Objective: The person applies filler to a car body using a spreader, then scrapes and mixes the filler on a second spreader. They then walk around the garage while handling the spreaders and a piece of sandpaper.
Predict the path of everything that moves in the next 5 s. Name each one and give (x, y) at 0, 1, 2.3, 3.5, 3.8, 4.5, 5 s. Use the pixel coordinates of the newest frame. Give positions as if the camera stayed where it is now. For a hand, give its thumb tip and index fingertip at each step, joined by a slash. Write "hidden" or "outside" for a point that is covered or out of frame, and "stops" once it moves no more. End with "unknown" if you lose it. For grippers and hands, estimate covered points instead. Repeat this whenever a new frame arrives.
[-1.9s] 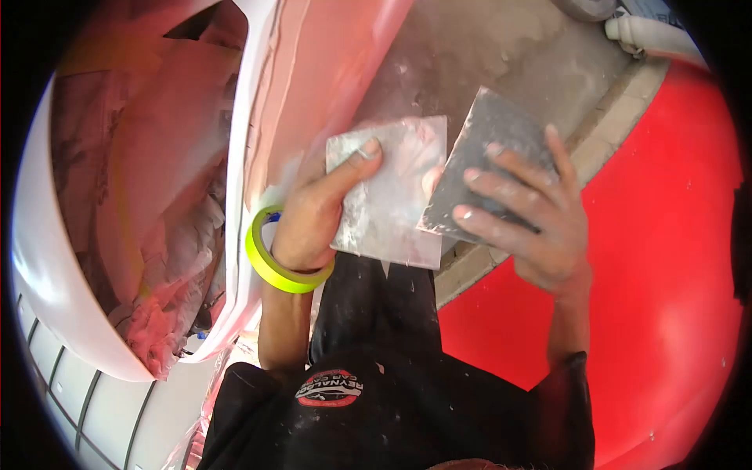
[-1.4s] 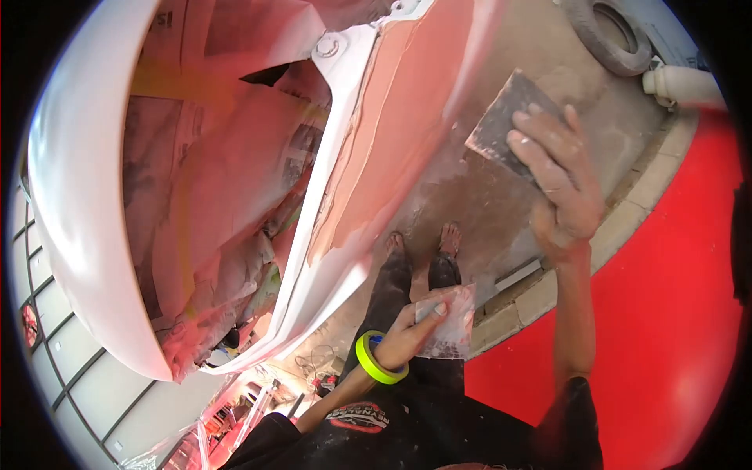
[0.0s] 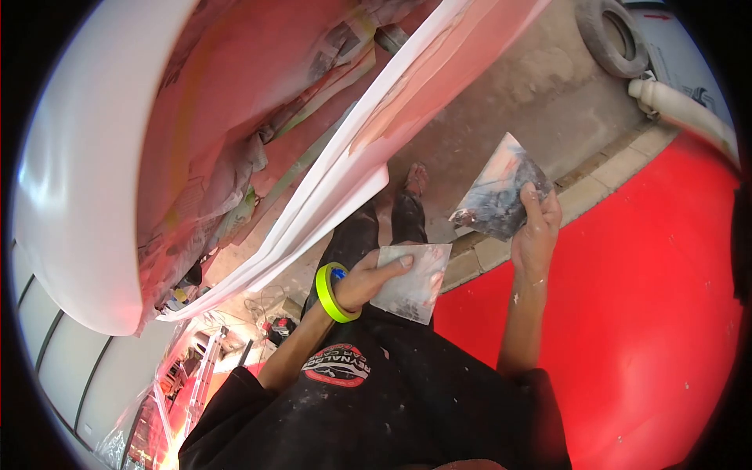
light silver metal spreader: (411, 281) (399, 290) (451, 263) (581, 306) (589, 302) (618, 300) (605, 284)
dark metal spreader: (503, 192) (518, 132) (502, 309) (624, 221) (645, 205) (636, 132) (613, 138)
left hand: (409, 260)/(426, 252) (402, 272)/(416, 266) (438, 232)/(470, 231) (599, 271)/(608, 263) (607, 271)/(616, 261) (605, 274)/(628, 242) (578, 273)/(598, 227)
right hand: (528, 185)/(527, 172) (514, 140)/(527, 120) (494, 336)/(498, 325) (632, 232)/(630, 207) (655, 219)/(653, 194) (654, 135)/(643, 126) (623, 138)/(610, 127)

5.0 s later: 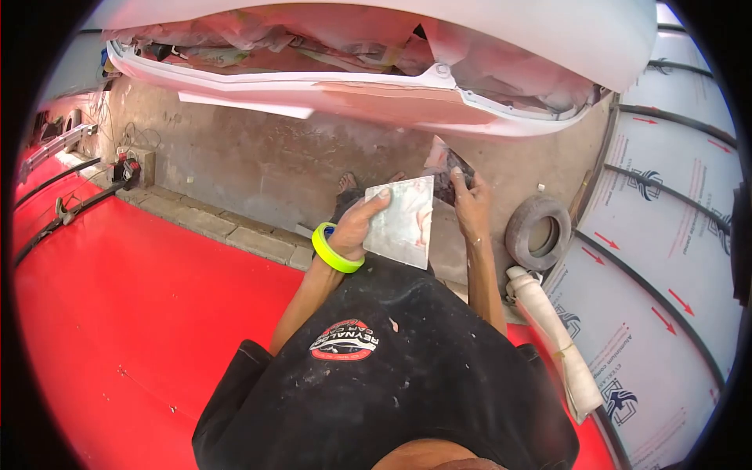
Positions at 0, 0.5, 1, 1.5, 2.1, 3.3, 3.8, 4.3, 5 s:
light silver metal spreader: (398, 221) (401, 214) (396, 212) (407, 204) (379, 208) (430, 295) (450, 264) (459, 263) (448, 262)
dark metal spreader: (448, 169) (439, 166) (444, 178) (462, 181) (441, 217) (428, 263) (463, 336) (484, 322) (480, 320)
left hand: (386, 190)/(409, 188) (387, 190)/(406, 186) (389, 185)/(406, 185) (408, 175)/(422, 180) (401, 182)/(412, 200) (410, 310)/(452, 303) (462, 239)/(473, 269) (476, 241)/(488, 228) (427, 283)/(441, 263)
right hand: (454, 171)/(450, 165) (444, 166)/(438, 157) (451, 178)/(450, 168) (471, 185)/(468, 179) (449, 227)/(453, 218) (446, 269)/(449, 251) (446, 345)/(467, 346) (481, 329)/(498, 318) (495, 331)/(501, 316)

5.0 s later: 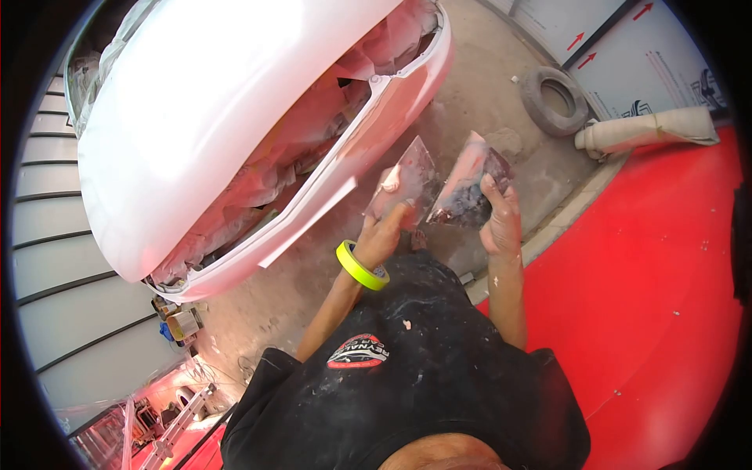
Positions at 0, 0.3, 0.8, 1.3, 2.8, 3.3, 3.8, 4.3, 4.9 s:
light silver metal spreader: (407, 186) (408, 201) (406, 205) (349, 211) (162, 387) (150, 389) (129, 363) (90, 308) (82, 263)
dark metal spreader: (471, 184) (459, 184) (446, 194) (439, 135) (154, 375) (146, 378) (121, 364) (91, 298) (81, 253)
left hand: (409, 207)/(409, 191) (425, 216)/(436, 179) (414, 219)/(432, 185) (341, 222)/(343, 215) (160, 394)/(159, 383) (147, 391)/(150, 385) (128, 368)/(128, 359) (88, 309)/(90, 305) (80, 265)/(81, 258)
right hand: (488, 176)/(482, 165) (460, 181)/(455, 179) (456, 178)/(445, 170) (455, 138)/(445, 125) (162, 373)/(152, 385) (149, 373)/(147, 383) (127, 366)/(121, 371) (95, 297)/(88, 300) (84, 252)/(79, 256)

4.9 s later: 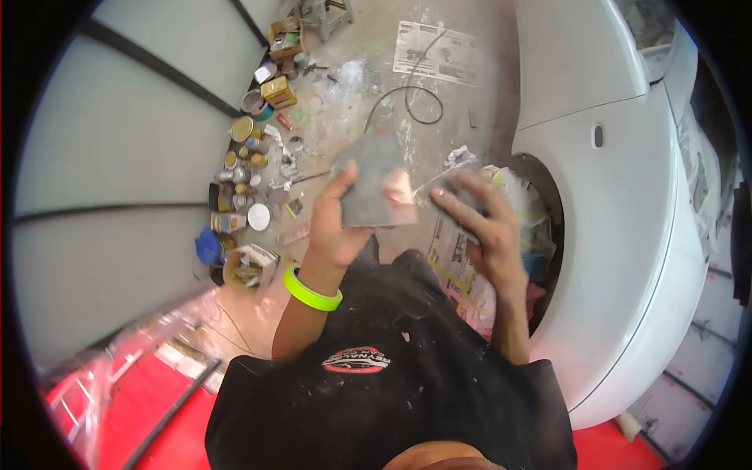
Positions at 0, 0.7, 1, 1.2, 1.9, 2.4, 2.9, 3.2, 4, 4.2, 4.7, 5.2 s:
light silver metal spreader: (375, 182) outside outside outside outside outside outside outside outside outside outside outside
dark metal spreader: (456, 197) outside outside outside outside outside outside outside outside outside outside outside
left hand: (350, 165)/(375, 150) outside outside outside outside outside outside outside outside outside outside outside
right hand: (471, 220)/(440, 191) outside outside outside outside outside outside outside outside outside outside outside

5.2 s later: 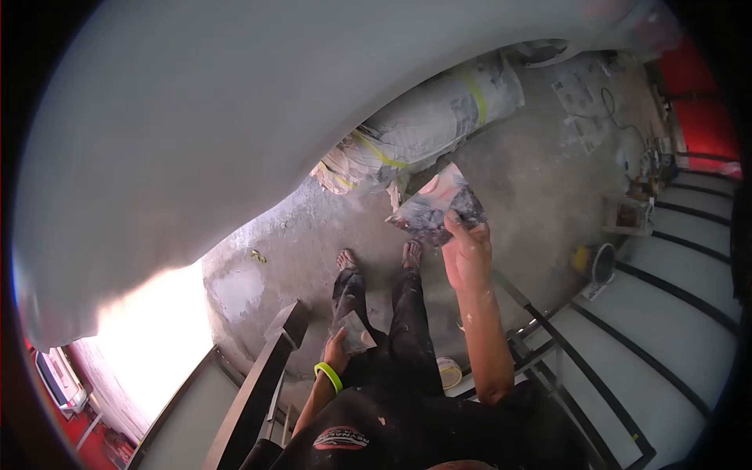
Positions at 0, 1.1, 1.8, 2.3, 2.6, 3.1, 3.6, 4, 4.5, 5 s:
light silver metal spreader: (353, 335) (361, 343) (356, 343) (353, 342) (353, 342) (351, 345) (347, 342) (345, 344) (361, 343) (385, 341)
dark metal spreader: (439, 208) (465, 68) (470, 78) (463, 50) (466, 64) (446, 81) (428, 63) (475, 89) (546, 87) (574, 95)
left hand: (341, 328)/(350, 326) (351, 338)/(359, 338) (352, 347)/(352, 342) (345, 335)/(353, 339) (345, 336)/(354, 338) (345, 343)/(352, 343) (338, 337)/(347, 339) (338, 345)/(340, 340) (354, 335)/(359, 338) (394, 350)/(379, 331)
right hand: (449, 219)/(448, 196) (449, 88)/(432, 61) (452, 99)/(445, 74) (430, 71)/(434, 43) (434, 83)/(439, 60) (422, 105)/(416, 79) (401, 92)/(393, 61) (462, 121)/(442, 82) (534, 111)/(532, 72) (570, 118)/(566, 82)

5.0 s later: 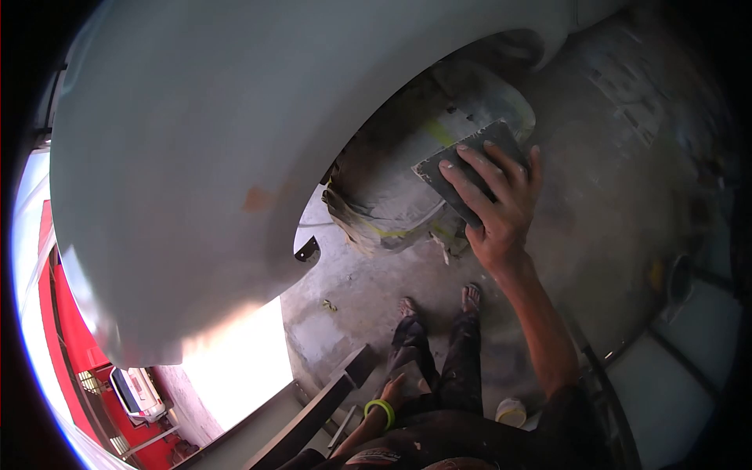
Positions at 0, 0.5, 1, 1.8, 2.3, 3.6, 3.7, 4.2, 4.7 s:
light silver metal spreader: (410, 382) (418, 381) (411, 385) (397, 386) (394, 386) (389, 388) (392, 388) (392, 388) (388, 361)
dark metal spreader: (472, 172) (477, 193) (355, 165) (323, 172) (339, 160) (327, 181) (326, 167) (354, 169) (364, 212)
left hand: (415, 391)/(408, 374) (423, 388)/(417, 374) (418, 397)/(408, 376) (392, 381)/(397, 380) (389, 379)/(397, 382) (384, 381)/(392, 383) (387, 383)/(393, 382) (390, 387)/(391, 383) (377, 364)/(384, 357)
right hand: (477, 200)/(448, 166) (483, 215)/(457, 184) (355, 195)/(321, 177) (327, 199)/(294, 179) (341, 189)/(314, 162) (347, 207)/(297, 180) (345, 193)/(295, 165) (385, 191)/(332, 152) (388, 228)/(350, 197)

